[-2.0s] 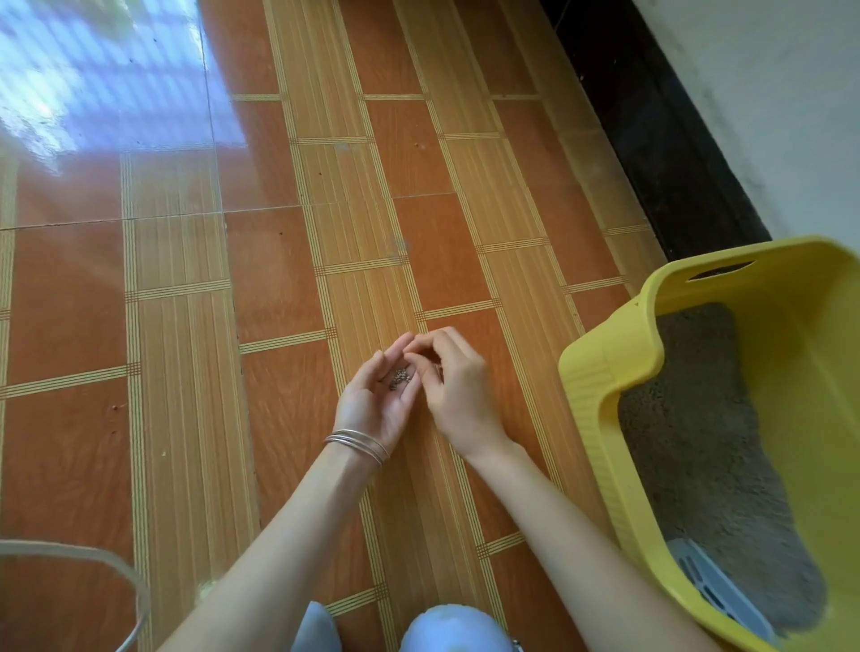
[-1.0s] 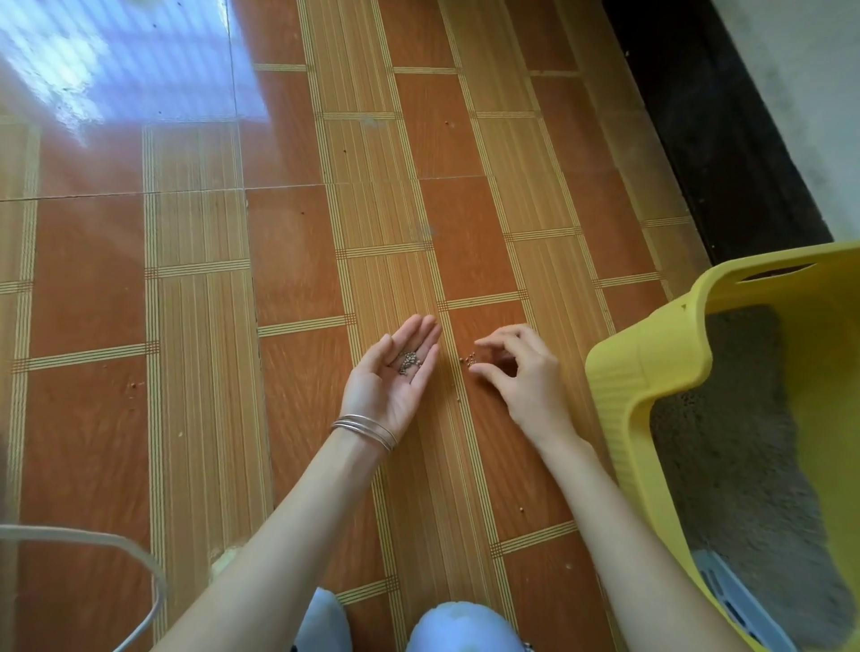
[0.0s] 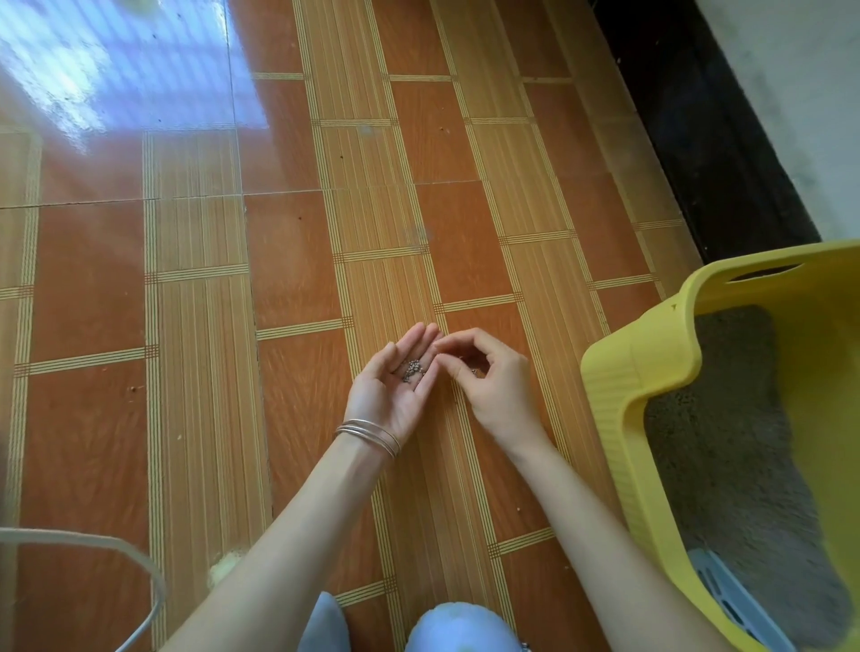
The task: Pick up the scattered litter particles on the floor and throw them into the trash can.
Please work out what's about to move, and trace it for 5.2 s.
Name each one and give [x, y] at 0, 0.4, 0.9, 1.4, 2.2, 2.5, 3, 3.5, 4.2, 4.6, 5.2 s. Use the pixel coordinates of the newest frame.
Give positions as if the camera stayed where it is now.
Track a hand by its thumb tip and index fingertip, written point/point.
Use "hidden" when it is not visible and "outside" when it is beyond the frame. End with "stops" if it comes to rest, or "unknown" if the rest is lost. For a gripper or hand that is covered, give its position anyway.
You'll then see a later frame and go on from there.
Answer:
right hand: [441, 354]/[438, 345] [471, 380]/[473, 360] [472, 362]/[472, 363] [455, 347]/[450, 344] [464, 363]/[467, 366] [436, 346]/[433, 346] [485, 368]/[471, 346] [493, 395]/[490, 390] [475, 365]/[468, 364] [481, 376]/[479, 352] [449, 377]/[449, 357]

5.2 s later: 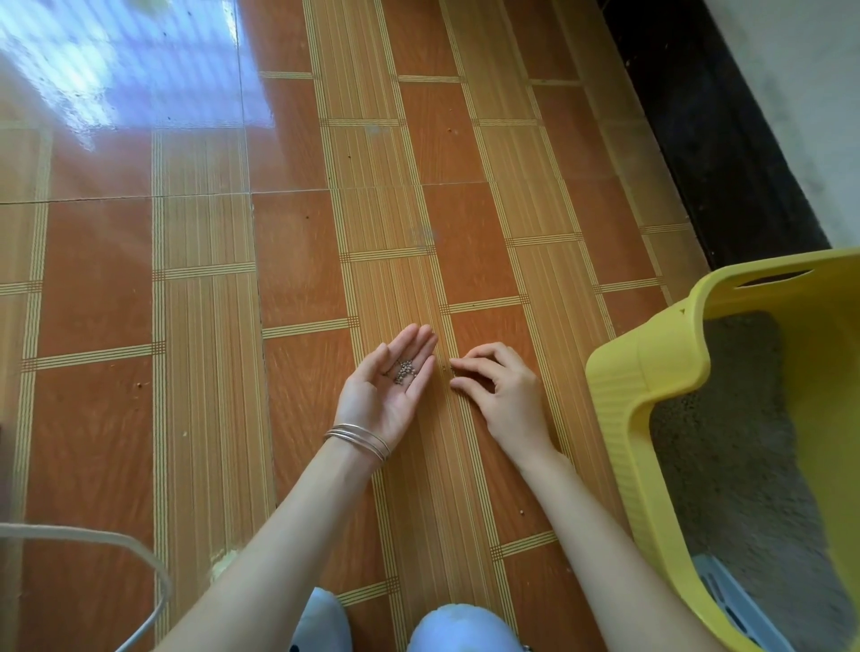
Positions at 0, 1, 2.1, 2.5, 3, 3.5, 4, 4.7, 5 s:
right hand: [453, 378]/[453, 359] [431, 356]/[428, 359] [459, 362]/[461, 356] [461, 354]/[460, 359] [471, 362]/[472, 344] [450, 365]/[448, 355] [444, 368]/[451, 355] [442, 347]/[439, 353] [469, 357]/[468, 343]

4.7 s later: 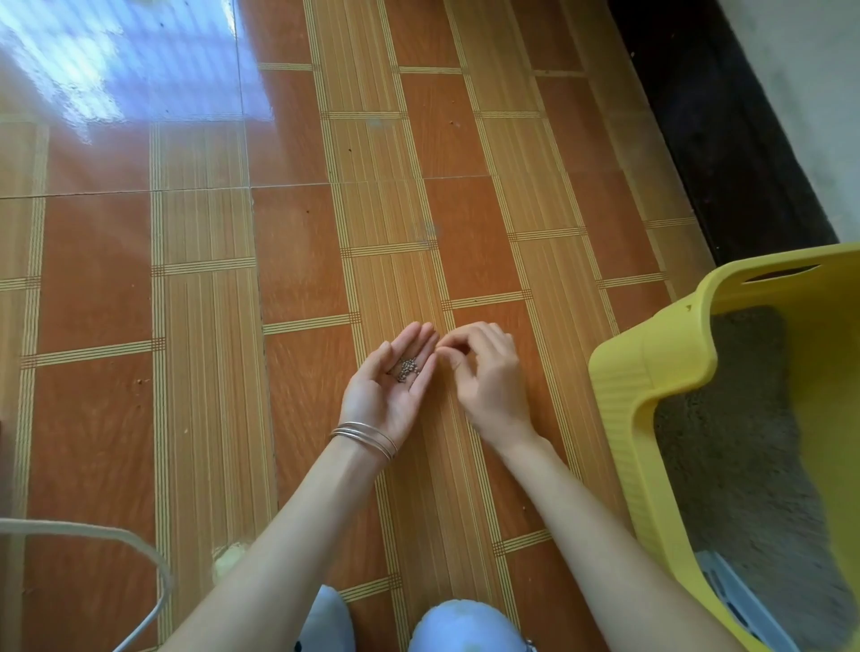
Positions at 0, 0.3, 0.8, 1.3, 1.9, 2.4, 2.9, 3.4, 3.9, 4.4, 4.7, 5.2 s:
gray cat litter particles: [406, 368] [402, 364] [395, 360] [387, 357] [388, 356] [389, 357] [389, 358] [403, 368] [393, 361] stops
left hand: [398, 343]/[428, 327] [395, 339]/[424, 322] [387, 337]/[415, 318] [379, 331]/[407, 315] [377, 330]/[407, 313] [380, 330]/[410, 312] [379, 333]/[409, 316] [395, 343]/[421, 325] [383, 338]/[411, 319] [386, 338]/[415, 321] stops
right hand: [445, 343]/[442, 349] [472, 353]/[471, 339] [451, 349]/[453, 333] [444, 348]/[447, 326] [449, 356]/[450, 346] [450, 357]/[455, 339] [452, 341]/[456, 346] [428, 340]/[421, 335] [471, 352]/[468, 339] [468, 348]/[465, 331] [446, 355]/[449, 345] [449, 345]/[452, 347]

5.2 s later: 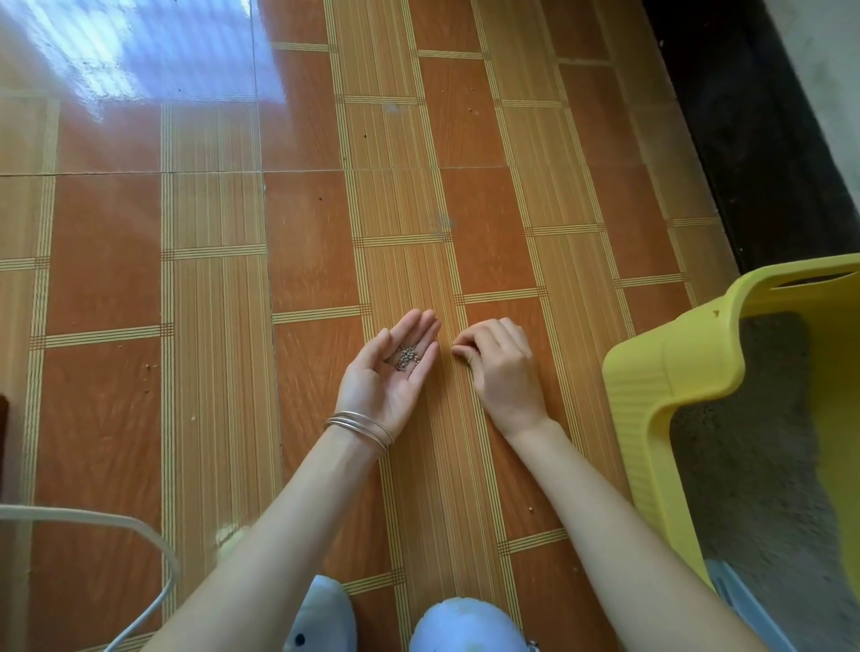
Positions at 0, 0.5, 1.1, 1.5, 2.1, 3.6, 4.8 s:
gray cat litter particles: [406, 358] [419, 365] [402, 353] [406, 356] [419, 364] [419, 336] hidden
left hand: [399, 330]/[430, 316] [411, 341]/[441, 325] [393, 328]/[422, 312] [398, 330]/[427, 315] [412, 338]/[441, 322] [410, 309]/[446, 289] unknown
right hand: [460, 341]/[463, 343] [453, 339]/[446, 333] [463, 349]/[464, 343] [461, 339]/[467, 344] [456, 344]/[445, 339] [459, 314]/[449, 301] unknown

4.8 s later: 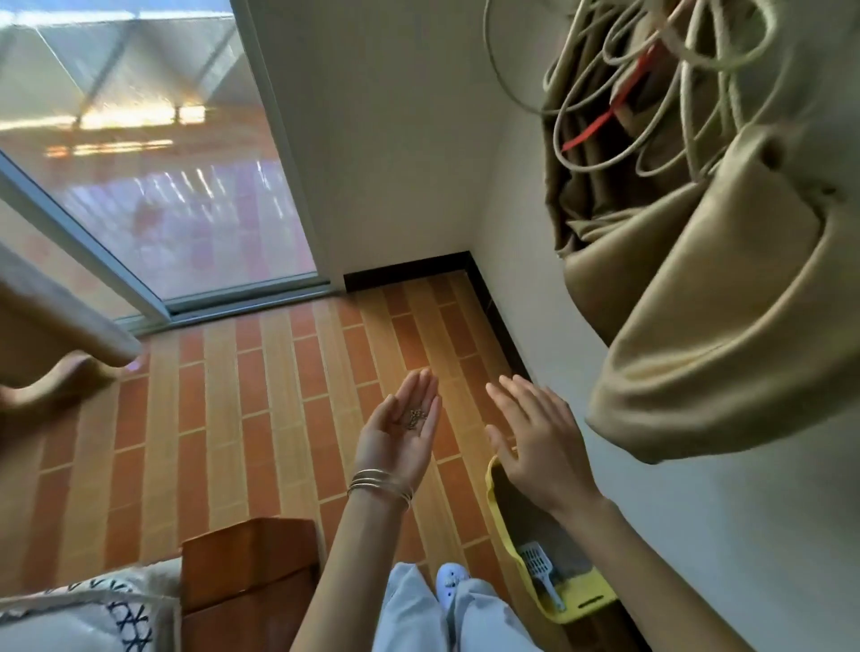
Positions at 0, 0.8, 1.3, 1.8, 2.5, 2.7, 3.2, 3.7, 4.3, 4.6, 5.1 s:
gray cat litter particles: [414, 418] [604, 520] outside hidden hidden hidden hidden hidden hidden hidden hidden
left hand: [407, 398]/[429, 378] [595, 506]/[647, 517] outside unknown
right hand: [491, 424]/[491, 387] outside/[737, 621] outside unknown

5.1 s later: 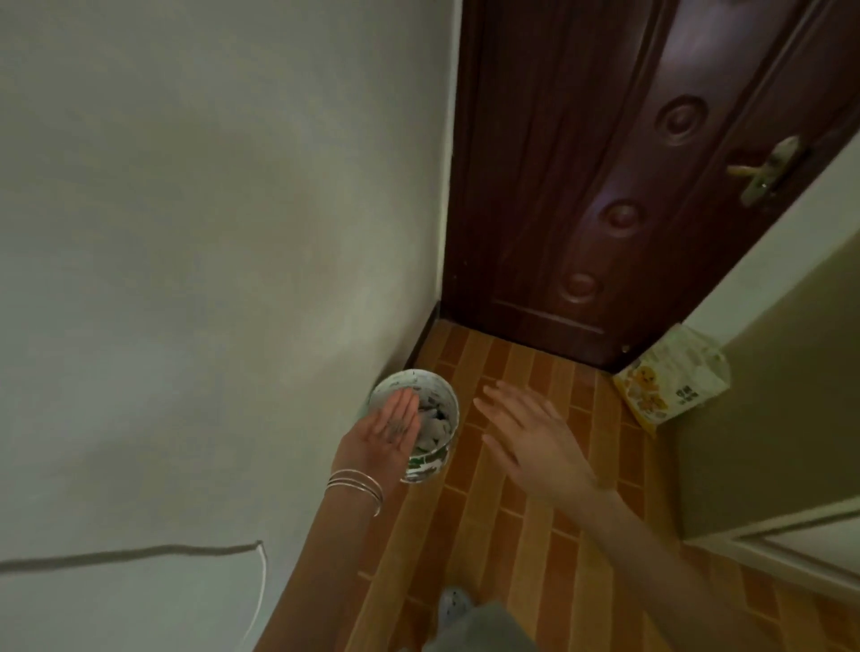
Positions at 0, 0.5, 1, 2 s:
right hand: [486, 431]/[482, 405] [471, 331]/[467, 321] [449, 311]/[447, 312] [439, 317]/[436, 313]

